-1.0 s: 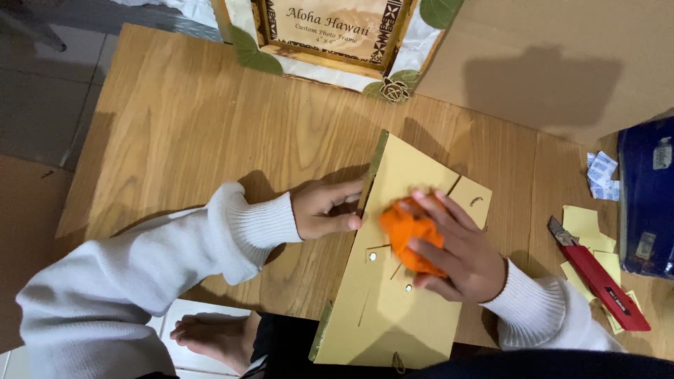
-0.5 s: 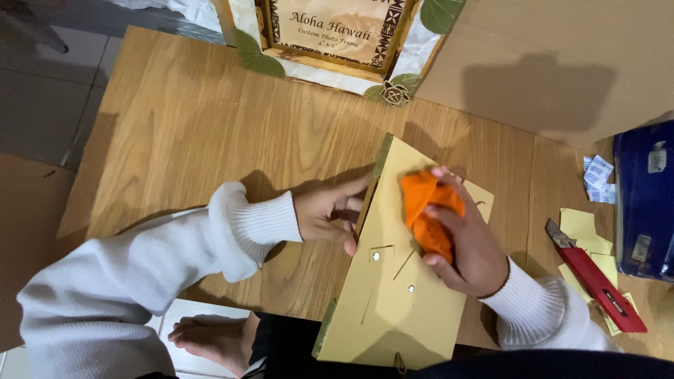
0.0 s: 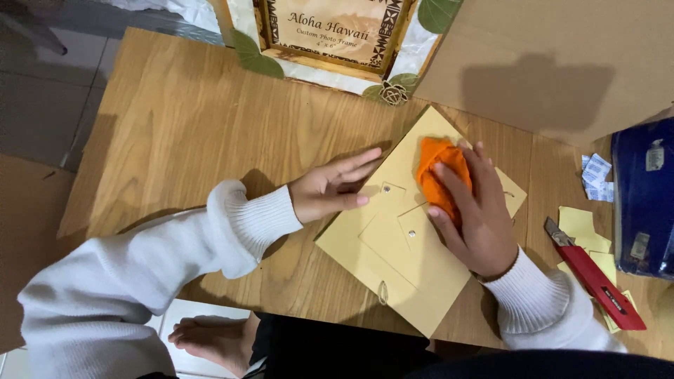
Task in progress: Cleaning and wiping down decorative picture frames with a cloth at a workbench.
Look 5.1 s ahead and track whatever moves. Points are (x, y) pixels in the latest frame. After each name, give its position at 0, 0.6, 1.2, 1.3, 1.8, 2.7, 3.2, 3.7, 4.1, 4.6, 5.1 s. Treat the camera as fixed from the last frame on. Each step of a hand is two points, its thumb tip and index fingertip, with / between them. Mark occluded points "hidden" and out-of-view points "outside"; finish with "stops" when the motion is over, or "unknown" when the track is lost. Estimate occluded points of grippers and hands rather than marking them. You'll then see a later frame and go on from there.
orange cloth: (440, 174) (435, 152) (444, 112) (447, 115) (379, 211) (430, 132) (349, 237) (418, 142) (441, 141) (394, 205) (435, 145)
left hand: (367, 200)/(378, 150) (371, 213)/(387, 159) (373, 213)/(393, 161) (373, 214)/(394, 161) (360, 176)/(372, 135) (360, 170)/(381, 141) (361, 170)/(382, 143) (361, 171)/(383, 144) (358, 175)/(381, 147) (364, 174)/(384, 148) (365, 175)/(381, 150)
right hand: (431, 207)/(440, 165) (425, 194)/(416, 157) (438, 152)/(428, 115) (438, 153)/(431, 116) (372, 266)/(352, 239) (433, 170)/(426, 135) (369, 291)/(345, 255) (426, 182)/(412, 147) (426, 188)/(424, 149) (382, 274)/(370, 224) (429, 189)/(421, 152)

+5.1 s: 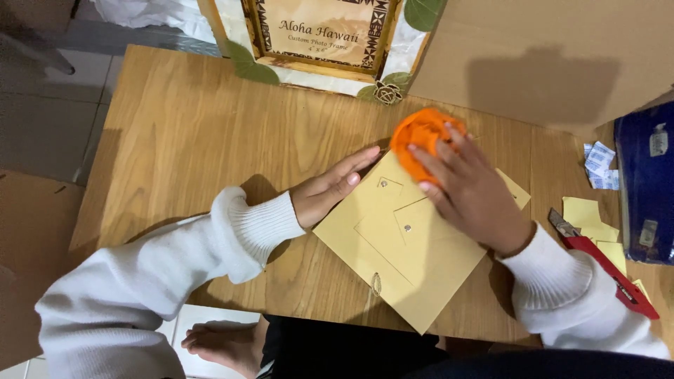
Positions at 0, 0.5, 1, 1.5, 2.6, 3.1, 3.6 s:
orange cloth: (424, 142) (409, 157) (377, 191) (417, 151) (398, 163) (363, 246) (388, 233)
right hand: (421, 186)/(411, 150) (433, 195)/(403, 168) (400, 220)/(376, 206) (411, 198)/(410, 162) (409, 204)/(398, 172) (364, 352)/(346, 268) (368, 329)/(364, 252)

